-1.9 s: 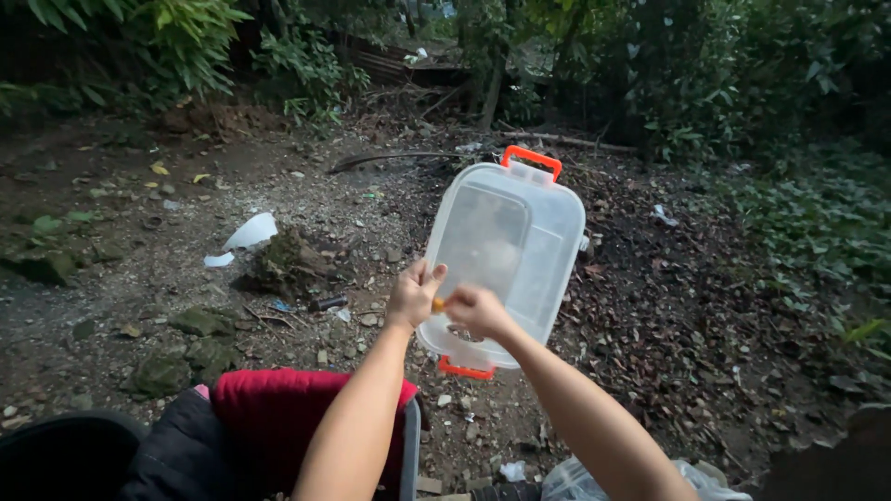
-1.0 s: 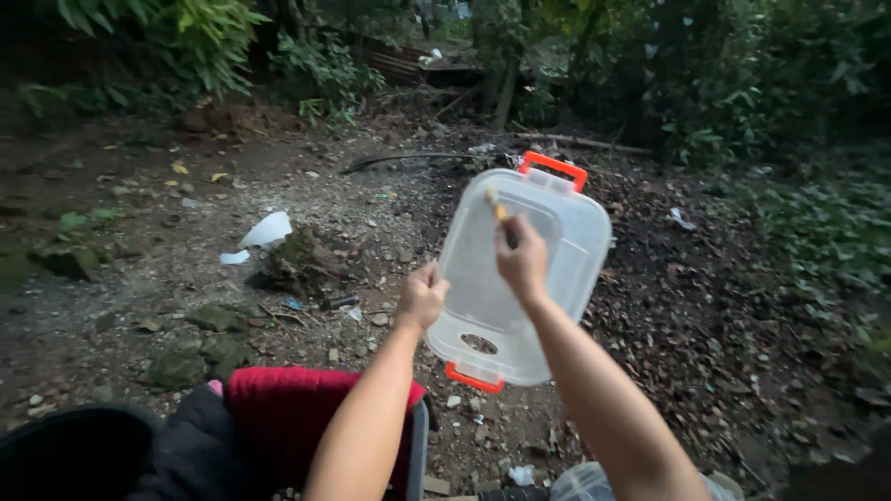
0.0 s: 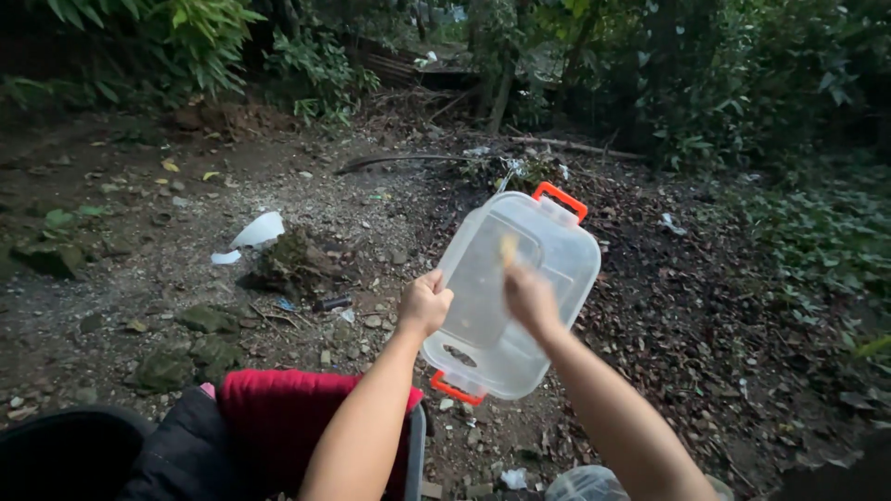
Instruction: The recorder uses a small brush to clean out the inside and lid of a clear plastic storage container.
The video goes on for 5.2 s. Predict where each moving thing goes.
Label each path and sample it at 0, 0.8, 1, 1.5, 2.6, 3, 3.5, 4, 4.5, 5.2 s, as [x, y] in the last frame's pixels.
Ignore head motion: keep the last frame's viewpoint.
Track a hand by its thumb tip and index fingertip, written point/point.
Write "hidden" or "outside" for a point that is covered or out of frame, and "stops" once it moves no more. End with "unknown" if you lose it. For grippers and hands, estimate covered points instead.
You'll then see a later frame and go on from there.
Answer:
clear plastic container with orange latches: [511, 292] [501, 312] [499, 305] [497, 297] [516, 266] [500, 249] [485, 247] [507, 256] [511, 255] [493, 256]
small orange-handled brush: [510, 256] [521, 275] [527, 265] [534, 259] [480, 298] [474, 308] [489, 321] [477, 280] [491, 296] [470, 332]
left hand: [447, 292]/[445, 291] [456, 294]/[453, 291] [458, 293]/[455, 291] [456, 293]/[452, 291] [454, 281]/[449, 285] [449, 277]/[443, 284] [440, 274]/[435, 279] [451, 275]/[446, 282] [466, 290]/[461, 294] [464, 290]/[463, 291]
right hand: [508, 278]/[506, 279] [523, 296]/[520, 288] [525, 291]/[526, 273] [528, 275]/[532, 268] [472, 293]/[475, 294] [487, 310]/[486, 312] [500, 319]/[500, 318] [483, 290]/[487, 283] [482, 305]/[481, 295] [473, 326]/[473, 329]

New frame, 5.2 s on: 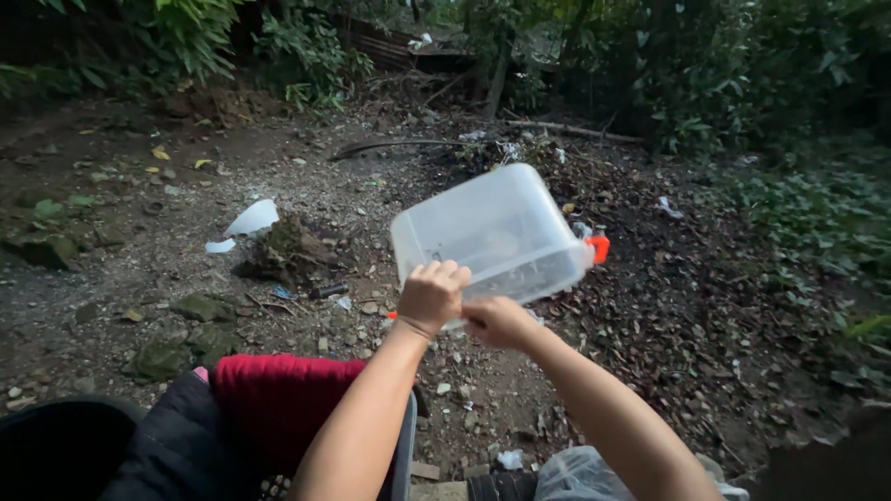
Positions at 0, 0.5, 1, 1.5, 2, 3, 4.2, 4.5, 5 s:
clear plastic container with orange latches: [491, 244] [503, 243] [507, 237] [490, 234] [469, 234] [502, 280] [524, 291] [515, 285] [516, 286]
small orange-handled brush: [471, 320] [476, 300] [482, 281] [491, 261] [528, 261] [532, 228] [490, 246] [495, 253] [518, 239]
right hand: [473, 315]/[473, 317] [474, 283]/[464, 275] [476, 281]/[475, 278] [490, 284]/[489, 283] [522, 267]/[521, 279] [530, 243]/[527, 233] [494, 266]/[497, 259] [494, 269]/[490, 262] [514, 254]/[515, 244]

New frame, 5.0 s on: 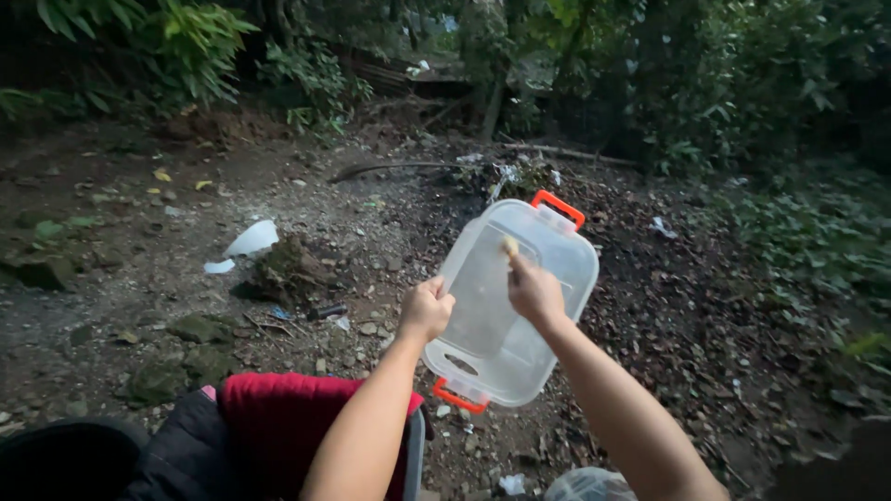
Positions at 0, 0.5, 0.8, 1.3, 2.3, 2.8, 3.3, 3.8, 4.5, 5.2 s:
clear plastic container with orange latches: [511, 302] [508, 302] [504, 302] [502, 311] [504, 273] [502, 347] [507, 322] [514, 320] [518, 321] [517, 309]
small orange-handled brush: [512, 256] [511, 283] [514, 281] [522, 256] [529, 301] [537, 303] [483, 315] [469, 283] [463, 289] [474, 282]
left hand: [450, 296]/[449, 290] [447, 296]/[444, 295] [446, 294]/[445, 287] [453, 298]/[449, 295] [451, 279]/[441, 284] [459, 299]/[444, 276] [451, 291]/[433, 278] [450, 291]/[438, 277] [448, 293]/[442, 279] [452, 278]/[435, 277]
right hand: [509, 271]/[510, 262] [511, 295]/[512, 297] [508, 302]/[496, 296] [519, 279]/[518, 262] [548, 284]/[548, 284] [532, 304]/[539, 295] [481, 329]/[486, 311] [463, 296]/[465, 288] [464, 295]/[466, 286] [483, 280]/[474, 283]

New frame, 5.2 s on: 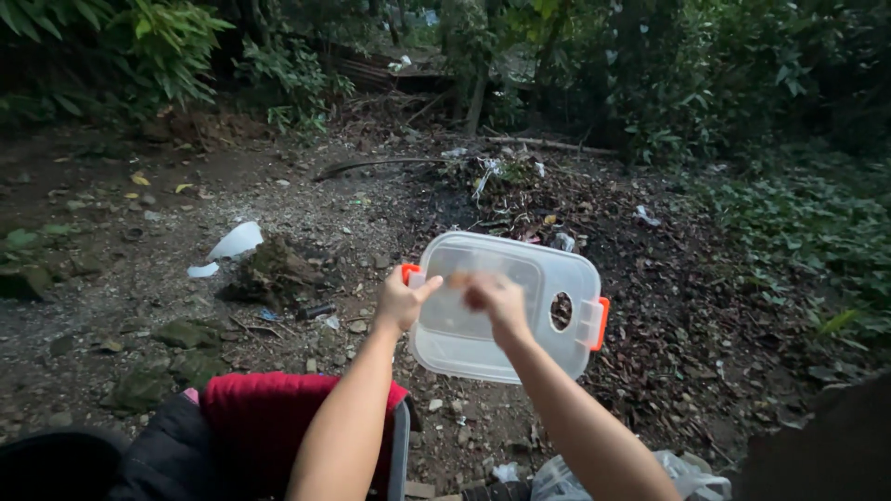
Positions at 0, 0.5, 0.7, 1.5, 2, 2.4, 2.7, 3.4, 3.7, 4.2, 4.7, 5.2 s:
small orange-handled brush: [461, 281] [449, 300] [464, 279] [456, 269] [451, 291] [456, 304] [452, 301] [454, 287] [457, 279] [451, 287] [448, 275] [507, 276]
right hand: [469, 279]/[461, 283] [465, 293]/[455, 294] [475, 282]/[467, 285] [459, 272]/[457, 270] [462, 291]/[457, 296] [473, 293]/[467, 295] [467, 291]/[461, 294] [475, 279]/[468, 282] [470, 281]/[463, 283] [463, 287]/[457, 290] [445, 277]/[444, 277] [504, 284]/[505, 279]

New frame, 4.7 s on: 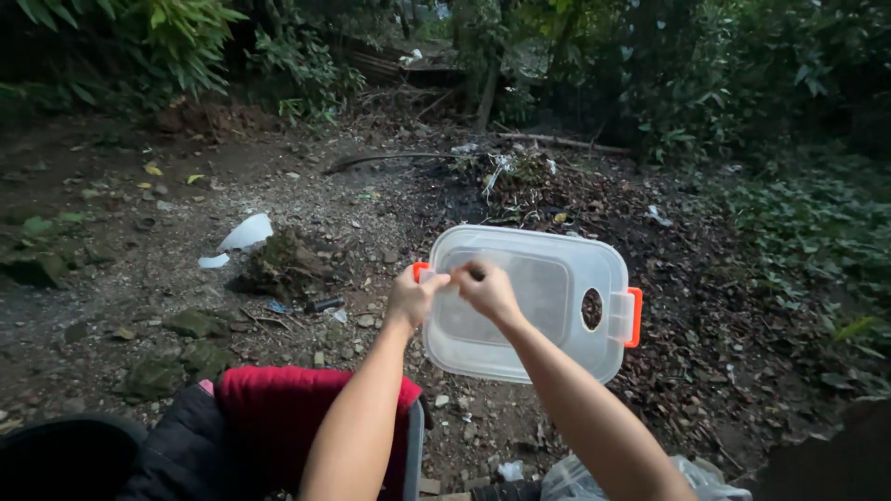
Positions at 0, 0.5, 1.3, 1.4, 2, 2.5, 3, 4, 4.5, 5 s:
clear plastic container with orange latches: [525, 305] [514, 301] [495, 312] [494, 307] [504, 307] [504, 314] [523, 327] [504, 306] [485, 290] [494, 287]
small orange-handled brush: [461, 274] [519, 277] [504, 270] [538, 283] [497, 283] [497, 292] [487, 284] [505, 301] [514, 309] [511, 322]
left hand: [444, 276]/[440, 277] [443, 280]/[435, 279] [438, 282]/[422, 278] [438, 282]/[423, 276] [439, 284]/[432, 284] [440, 287]/[427, 283] [448, 290]/[444, 289] [464, 290]/[448, 274] [477, 299]/[472, 291] [484, 308]/[477, 297]
right hand: [458, 275]/[456, 275] [515, 285]/[517, 280] [508, 290]/[507, 287] [529, 282]/[526, 277] [498, 302]/[497, 293] [491, 315]/[491, 306] [484, 290]/[484, 286] [472, 304]/[467, 306] [503, 309]/[503, 301] [496, 320]/[498, 308]

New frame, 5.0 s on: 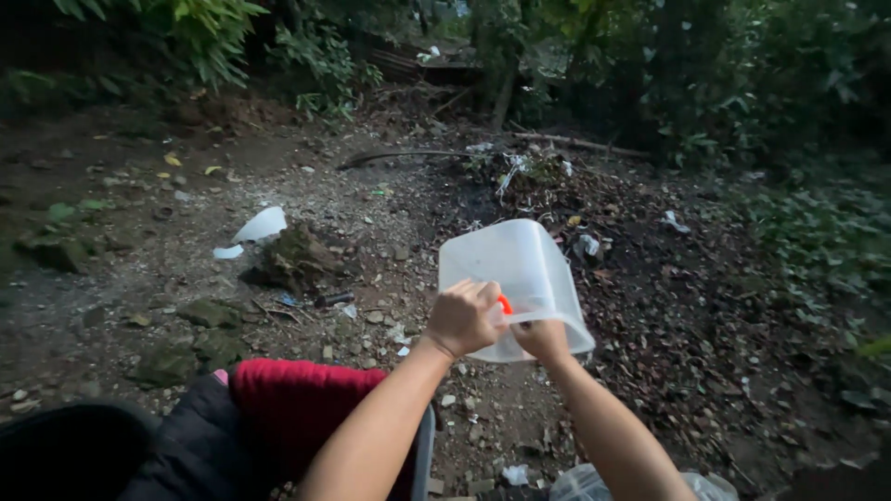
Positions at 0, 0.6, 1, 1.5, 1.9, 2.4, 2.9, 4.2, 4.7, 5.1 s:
clear plastic container with orange latches: [512, 289] [518, 292] [520, 299] [509, 297] [504, 292] [501, 296] [508, 296] [501, 286] [476, 271] [476, 275]
small orange-handled brush: [525, 324] [534, 301] [534, 316] [516, 325] [513, 328] [509, 332] [527, 328] hidden [487, 352] [499, 353]
left hand: [501, 311]/[494, 299] [512, 316]/[501, 304] [505, 309]/[492, 298] [518, 313]/[495, 304] [507, 312]/[492, 302] [498, 312]/[493, 303] [505, 315]/[496, 304] [501, 307]/[485, 295] [517, 311]/[481, 294] [488, 289]/[481, 286]
right hand: [510, 321]/[512, 310] [508, 313]/[515, 304] [528, 312]/[536, 301] [513, 324]/[517, 313] [508, 323]/[512, 308] [497, 336]/[500, 333] [522, 319]/[526, 315] [505, 349]/[498, 340] [488, 366]/[489, 364] [496, 364]/[495, 360]

